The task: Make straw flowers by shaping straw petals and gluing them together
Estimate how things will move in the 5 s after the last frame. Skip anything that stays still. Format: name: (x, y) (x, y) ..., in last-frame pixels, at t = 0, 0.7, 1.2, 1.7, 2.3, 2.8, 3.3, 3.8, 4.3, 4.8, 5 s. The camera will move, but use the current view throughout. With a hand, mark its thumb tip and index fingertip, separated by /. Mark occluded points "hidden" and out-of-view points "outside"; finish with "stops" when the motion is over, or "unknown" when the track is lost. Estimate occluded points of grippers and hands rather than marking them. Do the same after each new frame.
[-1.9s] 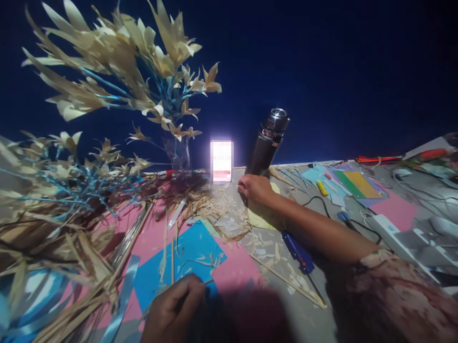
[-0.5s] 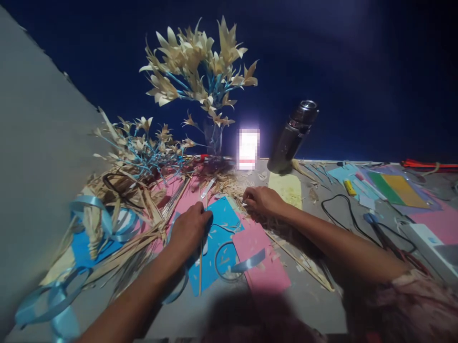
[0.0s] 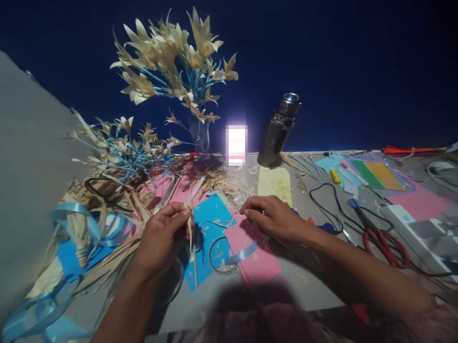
thin straw strip: (191, 221) (235, 234) (227, 235) (231, 242) (244, 229) (261, 226) (261, 227) (250, 232) (249, 237) (259, 232) (263, 227)
left hand: (195, 211)/(188, 214) (209, 221)/(208, 216) (229, 222)/(225, 231) (231, 235)/(226, 243) (174, 261)/(169, 270) unknown
right hand: (245, 212)/(244, 220) (219, 224)/(225, 227) (225, 242)/(233, 244) (236, 242)/(233, 247) (249, 227)/(249, 233) (265, 212)/(266, 218) (261, 215)/(262, 221) (251, 226)/(244, 225) (253, 239)/(244, 227) (261, 218)/(270, 229) (264, 213)/(276, 224)

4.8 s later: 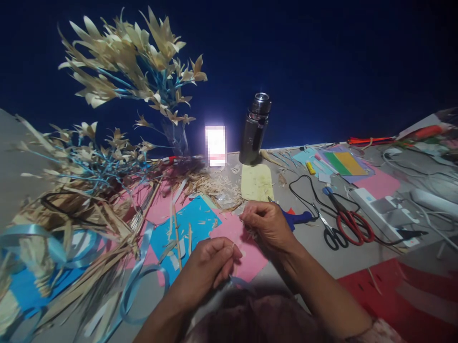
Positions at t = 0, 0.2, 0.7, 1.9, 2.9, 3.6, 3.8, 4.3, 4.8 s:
thin straw strip: (241, 229) (245, 223) (233, 253) (226, 228) (233, 229) (220, 235) (220, 236) (217, 239) (218, 240)
left hand: (237, 243)/(241, 262) (238, 248)/(243, 266) (233, 252)/(233, 259) (222, 222)/(218, 227) (195, 224)/(193, 220) (218, 221)/(226, 222) (218, 223)/(223, 223) (215, 225)/(211, 232) (215, 227)/(208, 238)
right hand: (240, 214)/(250, 224) (242, 209)/(256, 218) (239, 198)/(252, 211) (230, 233)/(230, 228) (230, 225)/(232, 232) (221, 237)/(223, 248) (220, 238)/(223, 249) (218, 237)/(219, 253) (220, 238)/(224, 259)

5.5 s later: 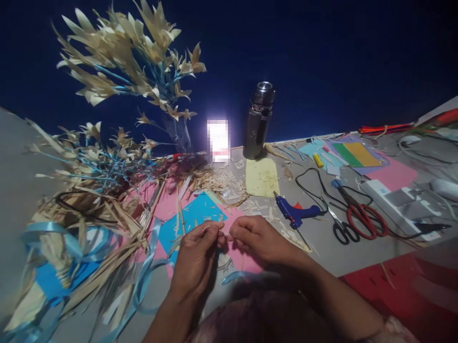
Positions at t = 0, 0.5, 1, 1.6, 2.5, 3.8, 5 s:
thin straw strip: (224, 232) (228, 229) (239, 223) (233, 235) (234, 231) (230, 230) (231, 229)
left hand: (222, 226)/(220, 227) (226, 224)/(224, 226) (219, 231)/(216, 239) (225, 228)/(223, 246) (232, 240)/(237, 240) (230, 228)/(227, 234) (233, 227)/(229, 237)
right hand: (230, 229)/(234, 244) (230, 232)/(228, 233) (237, 223)/(240, 220) (232, 242)/(236, 238) (233, 232)/(233, 238) (234, 232)/(235, 238) (236, 232)/(233, 234)

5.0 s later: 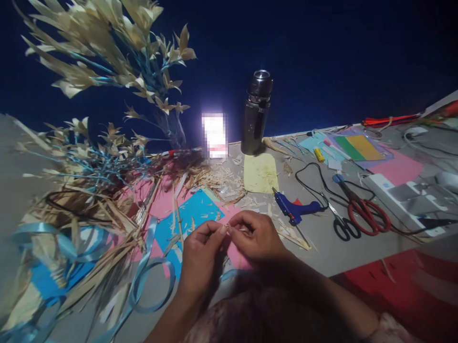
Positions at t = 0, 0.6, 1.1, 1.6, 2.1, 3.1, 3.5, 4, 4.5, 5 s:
thin straw strip: (226, 228) (229, 232) (227, 228) (226, 227) (221, 233) (224, 236) (223, 238) (219, 237) (224, 237) (229, 248)
left hand: (228, 226)/(224, 236) (229, 229)/(223, 235) (223, 230)/(228, 234) (225, 226)/(227, 232) (210, 228)/(216, 236) (217, 234)/(225, 234) (212, 232)/(219, 238) (206, 233)/(210, 243) (212, 240)/(220, 240) (234, 254)/(226, 249)
right hand: (232, 231)/(229, 233) (231, 233)/(234, 236) (232, 227)/(231, 234) (230, 226)/(230, 232) (229, 231)/(231, 242) (225, 232)/(225, 237) (228, 239)/(229, 243) (231, 239)/(232, 245) (234, 237)/(234, 247) (223, 256)/(236, 252)

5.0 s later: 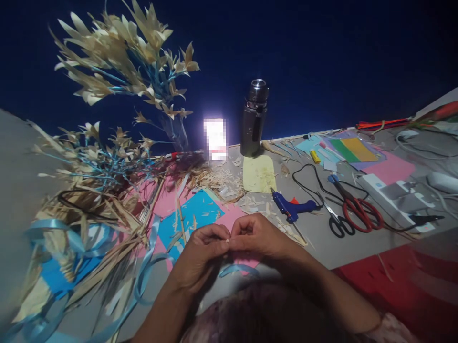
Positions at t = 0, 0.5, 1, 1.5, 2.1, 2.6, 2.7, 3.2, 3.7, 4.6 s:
thin straw strip: (228, 240) (236, 238) (236, 233) (237, 226) (230, 224) (233, 229) (231, 227) (226, 223) (226, 224) (237, 227)
left hand: (233, 244)/(226, 241) (241, 234)/(241, 233) (242, 232)/(240, 246) (239, 230)/(236, 235) (230, 216)/(226, 216) (233, 223)/(230, 228) (229, 222)/(227, 228) (226, 213)/(222, 218) (229, 220)/(223, 224) (240, 226)/(240, 231)
right hand: (223, 247)/(235, 246) (234, 233)/(230, 229) (236, 229)/(230, 228) (231, 233)/(235, 227) (233, 219)/(231, 224) (236, 232)/(234, 242) (236, 231)/(236, 241) (235, 226)/(231, 227) (235, 225)/(232, 234) (237, 220)/(240, 223)

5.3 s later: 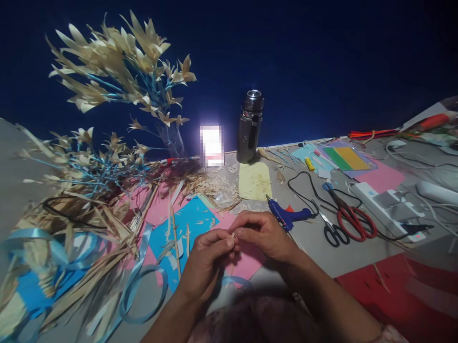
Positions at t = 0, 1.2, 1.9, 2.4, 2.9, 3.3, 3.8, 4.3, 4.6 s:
thin straw strip: (233, 237) (230, 240) (218, 226) (210, 220) (203, 214) (212, 216) (214, 217) (225, 226) (229, 232)
small straw petal: hidden hidden hidden hidden hidden (237, 171) (237, 194) (232, 225) (233, 230)
left hand: (237, 241)/(233, 245) (234, 238)/(231, 242) (220, 216)/(216, 228) unknown
right hand: (234, 233)/(230, 235) (227, 232)/(234, 239) (223, 199)/(226, 205) (219, 171)/(221, 173) unknown

